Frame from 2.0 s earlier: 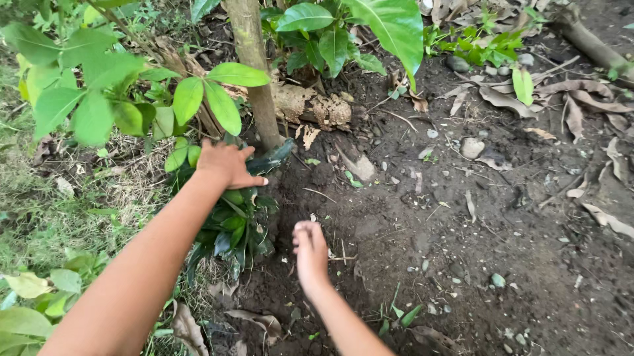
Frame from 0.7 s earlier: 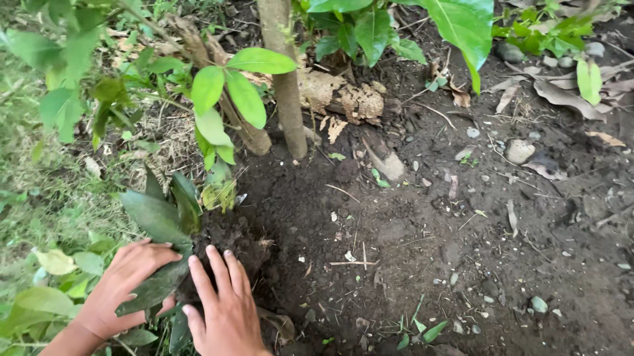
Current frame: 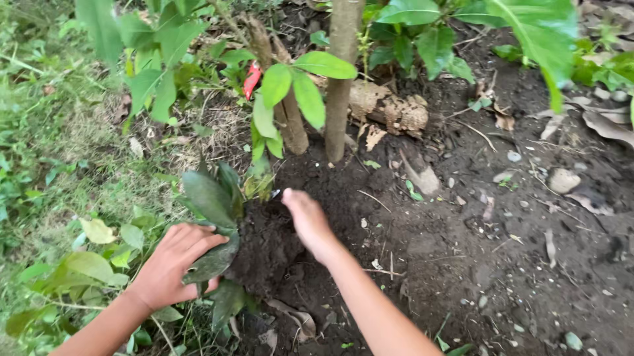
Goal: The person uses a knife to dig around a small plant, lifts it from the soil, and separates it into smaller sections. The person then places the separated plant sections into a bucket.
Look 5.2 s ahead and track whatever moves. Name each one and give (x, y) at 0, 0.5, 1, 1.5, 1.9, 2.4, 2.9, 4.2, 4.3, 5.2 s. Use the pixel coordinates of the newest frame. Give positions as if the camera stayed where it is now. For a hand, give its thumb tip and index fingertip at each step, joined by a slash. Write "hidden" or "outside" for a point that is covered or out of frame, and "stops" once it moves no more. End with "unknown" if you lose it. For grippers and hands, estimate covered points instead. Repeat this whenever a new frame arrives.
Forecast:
dark green snake plant clump with root ball: (230, 237) (227, 235) (224, 239) (230, 229) (247, 219) (247, 219) (247, 219) (305, 208) (302, 211) (286, 208)
large knife with blue handle: hidden hidden hidden hidden (191, 239) (198, 239) (51, 201) (370, 298) (355, 300) (392, 229)
thin twig: hidden hidden (322, 162) (297, 206) (297, 206) (297, 206) (297, 206) hidden hidden hidden
left hand: (216, 279)/(223, 238) (218, 281)/(221, 237) (217, 286)/(221, 241) (216, 248)/(200, 197) (173, 249)/(170, 230) (185, 250)/(180, 244) (90, 265)/(94, 250) (308, 230)/(309, 221) (303, 231)/(307, 223) (299, 228)/(299, 221)
right hand: (286, 194)/(286, 208) (268, 168)/(266, 174) (370, 161)/(376, 157) (278, 245)/(292, 219) (300, 234)/(308, 232) (294, 253)/(313, 235) (310, 259)/(320, 242) (369, 344)/outside (357, 351)/outside (423, 243)/(380, 219)

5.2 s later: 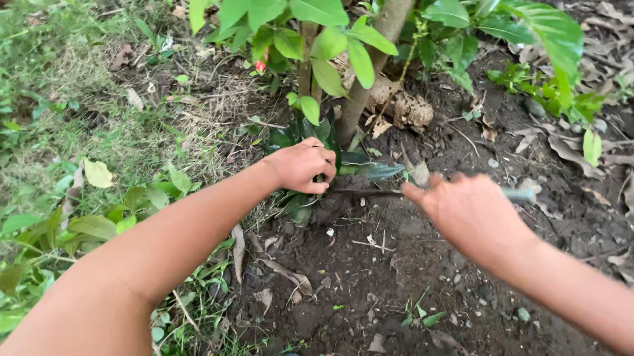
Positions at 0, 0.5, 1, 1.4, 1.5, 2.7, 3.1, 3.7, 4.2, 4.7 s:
large knife with blue handle: (416, 194) (369, 157) (373, 173) (385, 197) (390, 200) (392, 166) (355, 142) (384, 212) (386, 246) (428, 248)
left hand: (323, 189)/(323, 183) (320, 192)/(320, 184) (317, 198)/(318, 183) stops
right hand: (449, 203)/(412, 182) (392, 160)/(379, 155) (389, 173)/(391, 168) (394, 205)/(399, 194) (398, 207)/(402, 199) (405, 168)/(395, 164) (361, 141)/(371, 142) (390, 217)/(390, 204) (403, 269)/(391, 241) (466, 256)/(425, 238)

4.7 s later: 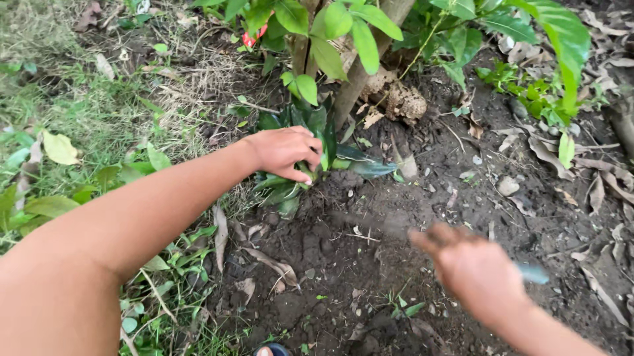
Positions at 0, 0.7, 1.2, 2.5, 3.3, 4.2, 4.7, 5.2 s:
large knife with blue handle: (421, 240) (377, 147) (423, 241) (355, 267) stops
left hand: (307, 184)/(308, 170) (308, 183)/(310, 168) (307, 183)/(306, 168) (301, 185)/(309, 172) (305, 187)/(296, 177) (298, 186)/(292, 177) stops
right hand: (455, 248)/(416, 230) (397, 152)/(398, 153) (455, 251)/(440, 237) (331, 188)/(337, 179) (325, 182)/(335, 172) (321, 181)/(334, 173) (333, 181)/(339, 178) (339, 183)/(342, 179)

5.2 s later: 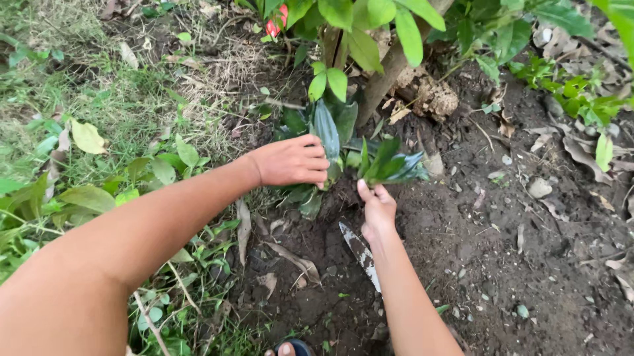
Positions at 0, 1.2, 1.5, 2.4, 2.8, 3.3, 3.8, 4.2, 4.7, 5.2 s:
dark green snake plant clump with root ball: (332, 158) (329, 161) (330, 159) (304, 156) (311, 159) (319, 156) (322, 151) (317, 149) (313, 150) (320, 156)
large knife with blue handle: (367, 265) (367, 265) (392, 303) (414, 269) (404, 267) (379, 258) (407, 267) (375, 270) (398, 268) (368, 267)
left hand: (318, 187)/(314, 179) (319, 177)/(311, 167) (319, 173)/(312, 162) (280, 179)/(273, 168) (334, 194)/(343, 173) (324, 188)/(330, 175) (320, 187)/(323, 176) (317, 186)/(320, 175) (312, 187)/(316, 175) (320, 191)/(326, 178)
right hand: (360, 183)/(363, 179) (373, 305)/(401, 286) (382, 328)/(401, 310) (392, 275)/(400, 264) (387, 285)/(392, 269) (358, 288)/(364, 292) (369, 300)/(372, 299) (353, 306)/(359, 297) (366, 303)/(370, 302) (349, 299)/(355, 297)

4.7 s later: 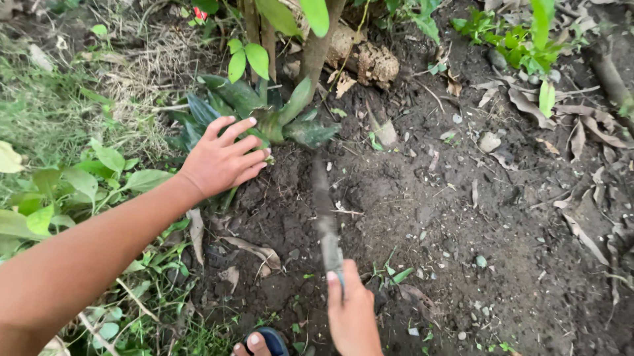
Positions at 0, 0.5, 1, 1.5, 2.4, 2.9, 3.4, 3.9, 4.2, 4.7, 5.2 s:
dark green snake plant clump with root ball: (256, 131) (264, 135) (258, 134) (270, 138) (276, 136) (272, 135) (276, 134) (273, 137) (273, 134) (274, 133) (263, 133)
large knife with blue handle: (328, 232) (313, 235) (310, 237) (346, 256) (334, 243) (333, 253) (316, 244) (310, 244) (317, 237) (365, 219) (332, 221)
left hand: (261, 169)/(264, 156) (271, 171)/(275, 158) (265, 170)/(268, 159) (282, 167)/(281, 155) (284, 153)/(286, 140) (281, 152)/(285, 140) (282, 151)/(286, 139) (281, 153)/(284, 139) (281, 151)/(284, 138) (281, 149)/(285, 137) (270, 164)/(268, 149)
right hand: (332, 273)/(336, 272) (319, 273)/(326, 270) (316, 282)/(319, 276) (341, 289)/(341, 285) (333, 282)/(335, 280) (332, 288)/(334, 283) (323, 275)/(328, 272) (322, 273)/(327, 270) (324, 273)/(326, 273) (373, 243)/(378, 243) (334, 256)/(334, 259)

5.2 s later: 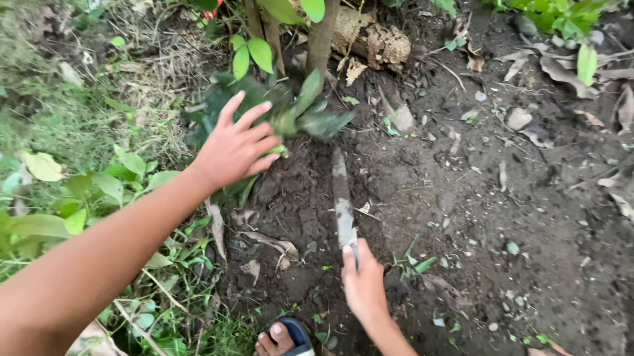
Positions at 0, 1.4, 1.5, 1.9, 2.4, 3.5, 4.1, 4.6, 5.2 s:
dark green snake plant clump with root ball: (267, 127) (262, 129) (268, 131) (272, 131) (271, 130) (247, 136) (185, 134) (198, 121) (201, 126)
large knife with blue handle: (344, 213) (321, 203) stops
left hand: (276, 158)/(274, 143) (266, 147)/(274, 110) (271, 146)/(279, 106) (273, 146)/(263, 85) (270, 145)/(254, 80) (236, 155)/(211, 106) (204, 167)/(105, 163) (192, 136)/(109, 134) (197, 138)/(116, 133)
right hand: (347, 248)/(347, 252) (273, 164)/(293, 140) (276, 157)/(296, 136) (282, 149)/(313, 142) (287, 152)/(311, 142) (284, 160)/(293, 140) (233, 184)/(239, 153) (217, 147)/(246, 124) (231, 154)/(256, 128)

